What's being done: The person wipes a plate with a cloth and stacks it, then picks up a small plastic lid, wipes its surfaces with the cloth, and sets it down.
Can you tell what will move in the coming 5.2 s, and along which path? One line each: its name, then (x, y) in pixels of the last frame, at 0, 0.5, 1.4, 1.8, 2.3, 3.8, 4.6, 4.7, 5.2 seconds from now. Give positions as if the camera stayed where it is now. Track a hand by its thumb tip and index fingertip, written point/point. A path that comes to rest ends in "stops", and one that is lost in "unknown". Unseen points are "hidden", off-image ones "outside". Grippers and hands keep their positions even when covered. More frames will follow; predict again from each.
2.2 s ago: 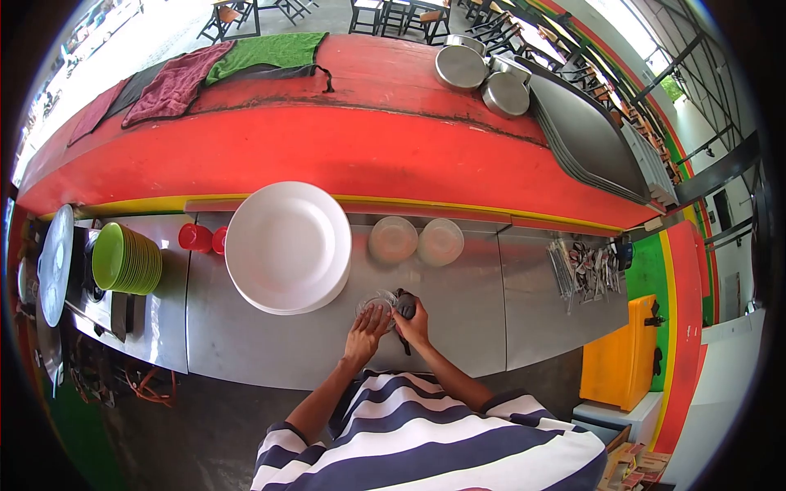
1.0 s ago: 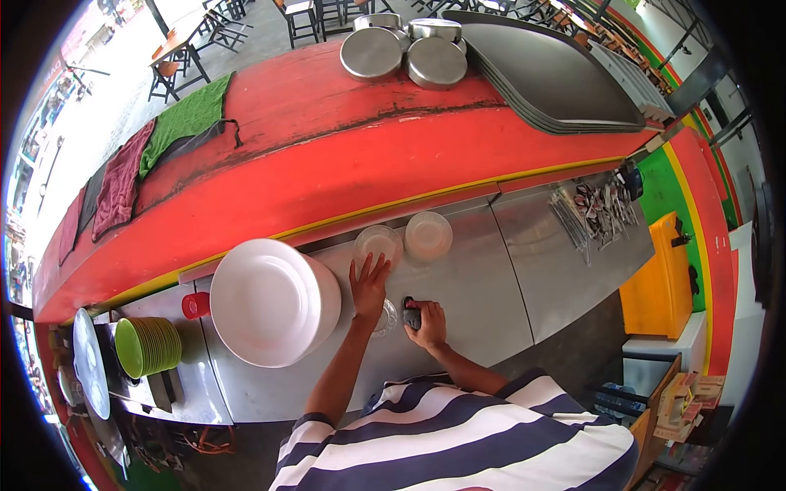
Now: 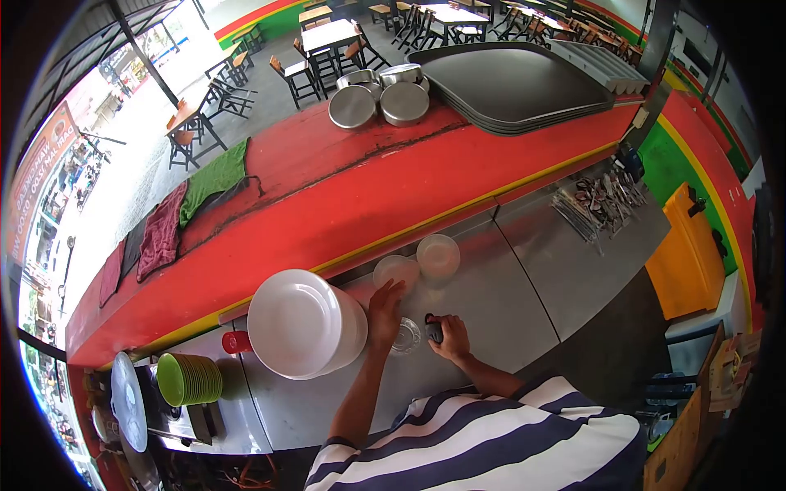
dark grey and pink cloth: (435, 329) (442, 331) (439, 350) (447, 343) (427, 355) (421, 358) (432, 357) (423, 366) (434, 364)
clear plastic lid: (395, 275) (405, 345) (422, 359) (424, 349) (420, 358) (416, 355) (423, 357) (419, 362) (405, 355)
left hand: (400, 297)/(404, 287) (392, 347)/(407, 349) (420, 352)/(425, 354) (409, 351)/(421, 348) (415, 356)/(421, 358) (400, 350)/(416, 350) (407, 357)/(420, 362) (404, 355)/(418, 359) (379, 358)/(401, 358)
right hand: (433, 338)/(435, 319) (441, 333)/(442, 321) (443, 329)/(433, 335) (457, 321)/(439, 324) (421, 344)/(423, 340) (416, 355)/(416, 334) (423, 344)/(426, 333) (412, 359)/(416, 343) (437, 347)/(435, 336)

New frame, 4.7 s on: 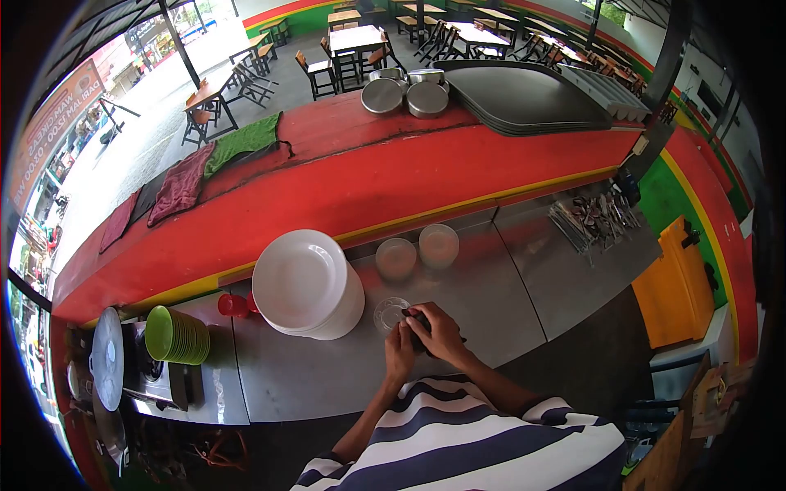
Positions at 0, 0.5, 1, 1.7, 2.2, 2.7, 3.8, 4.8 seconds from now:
dark grey and pink cloth: (419, 330) (428, 335) (417, 327) (446, 365) (449, 350) (438, 356) (423, 334) (428, 327)
clear plastic lid: (413, 335) (401, 325) (410, 331) (426, 361) (422, 343) (407, 347) (395, 324) (398, 314)
left hand: (401, 320)/(414, 327) (378, 318)/(398, 323) (404, 318)/(409, 328) (408, 337)/(407, 353) (401, 347)/(404, 336) (394, 351)/(388, 345) (383, 329)/(374, 330) (408, 277)/(403, 259)
right hand: (410, 322)/(415, 308) (433, 318)/(431, 309) (415, 322)/(418, 308) (437, 337)/(424, 352) (437, 338)/(440, 330) (424, 346)/(430, 338) (414, 326)/(421, 316) (422, 319)/(427, 312)

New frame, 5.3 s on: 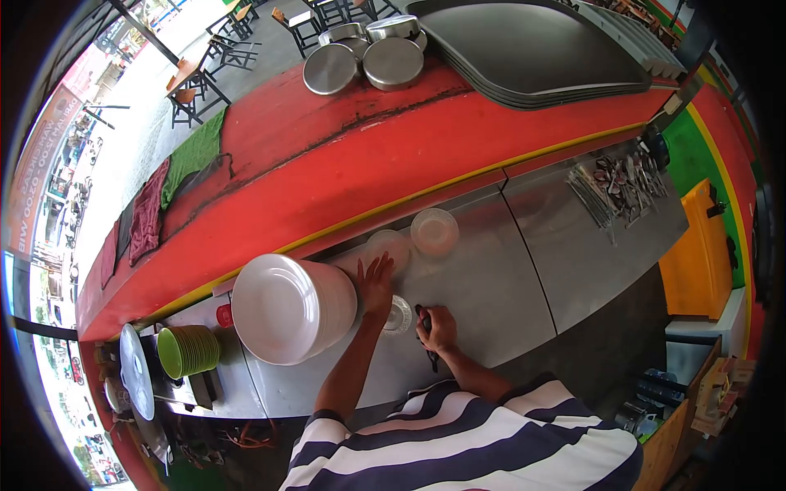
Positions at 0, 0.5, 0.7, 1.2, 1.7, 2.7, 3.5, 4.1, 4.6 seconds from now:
clear plastic lid: (386, 252) (379, 266) (379, 287) (382, 318) (394, 327) (413, 326) (410, 317) (414, 322) (410, 329)
left hand: (387, 272)/(391, 260) (373, 281)/(374, 275) (363, 296)/(368, 293) (358, 326)/(367, 323) (367, 335)/(383, 332) (387, 334)/(402, 330) (387, 324)/(401, 320) (388, 330)/(402, 326) (383, 338)/(398, 333)

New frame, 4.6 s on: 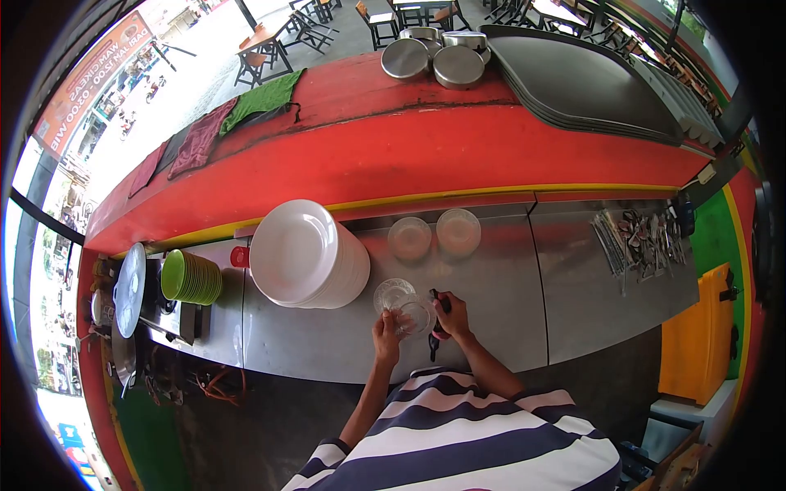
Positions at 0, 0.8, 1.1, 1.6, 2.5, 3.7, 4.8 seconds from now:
dark grey and pink cloth: (440, 317) (451, 290) (426, 297) (429, 305) (442, 307) (423, 317) (467, 326)
clear plastic lid: (411, 315) (406, 309) (411, 306) (417, 311) (420, 307) (411, 323) (442, 324)
left hand: (385, 311)/(399, 313) (383, 301)/(397, 302) (393, 294)/(407, 297) (402, 295)/(416, 301) (411, 291)/(424, 293) (397, 308)/(414, 309) (421, 311)/(437, 314)
right hand: (435, 301)/(439, 296) (473, 273)/(460, 269) (427, 281)/(427, 272) (422, 293)/(426, 282) (417, 315)/(420, 291) (418, 315)/(422, 294) (475, 298)/(467, 305)

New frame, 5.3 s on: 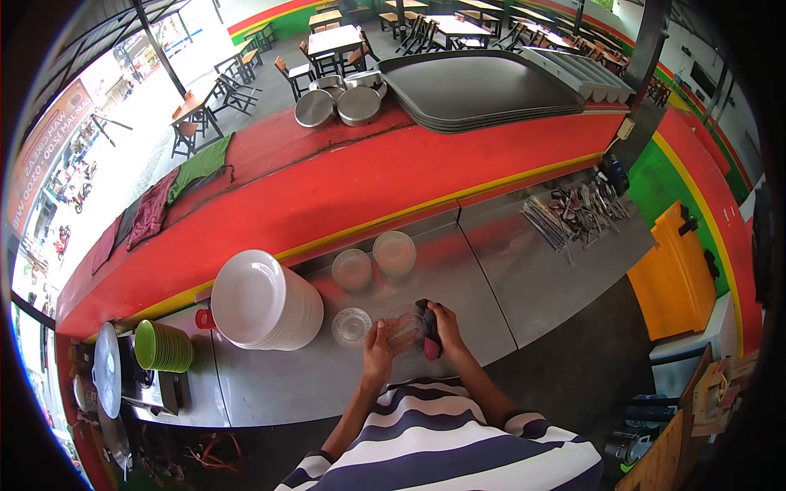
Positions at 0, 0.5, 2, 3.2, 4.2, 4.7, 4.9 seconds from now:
dark grey and pink cloth: (429, 328) (420, 323) (380, 339) (359, 337) (337, 343) (346, 341) (360, 343)
clear plastic lid: (402, 331) (392, 328) (371, 337) (340, 340) (331, 343) (340, 345) (336, 350)
left hand: (380, 321)/(396, 322) (369, 321)/(385, 320) (358, 320)/(376, 319) (327, 324)/(348, 328) (313, 322)/(335, 322) (327, 330)/(347, 337) (332, 336)/(344, 343)
right hand: (431, 302)/(423, 308) (420, 298)/(414, 303) (379, 333)/(383, 311) (354, 323)/(362, 297) (338, 346)/(334, 319) (338, 323)/(347, 317) (352, 323)/(355, 330)

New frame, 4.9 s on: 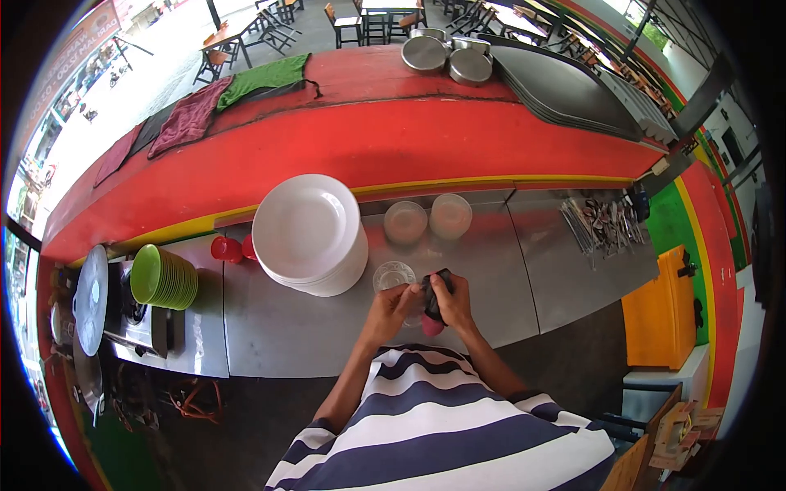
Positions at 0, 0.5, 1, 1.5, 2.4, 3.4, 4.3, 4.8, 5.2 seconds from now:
dark grey and pink cloth: (435, 300) (432, 316) (415, 343) (411, 333) (437, 333) (422, 310) (420, 261) (439, 340) (441, 353)
clear plastic lid: (414, 303) (402, 306) (401, 343) (394, 347) (406, 323) (392, 282) stops
clear plastic lid: (405, 222) (405, 222) (405, 222) (405, 222) (405, 222) (405, 222) (405, 223) (406, 310) (399, 326)
left hand: (416, 287)/(420, 297) (386, 282)/(402, 279) (390, 305)/(399, 283) (385, 323)/(378, 294) (393, 307)/(398, 298) (378, 282)/(369, 282) (372, 290)/(370, 291) (376, 299)/(396, 286) (368, 314)/(393, 297)
right hand: (432, 277)/(429, 285) (427, 294)/(424, 297) (407, 321)/(404, 304) (406, 318)/(407, 295) (422, 325)/(428, 316) (412, 295)/(419, 288) (417, 229)/(415, 237) (431, 316)/(424, 320) (427, 325)/(423, 335)

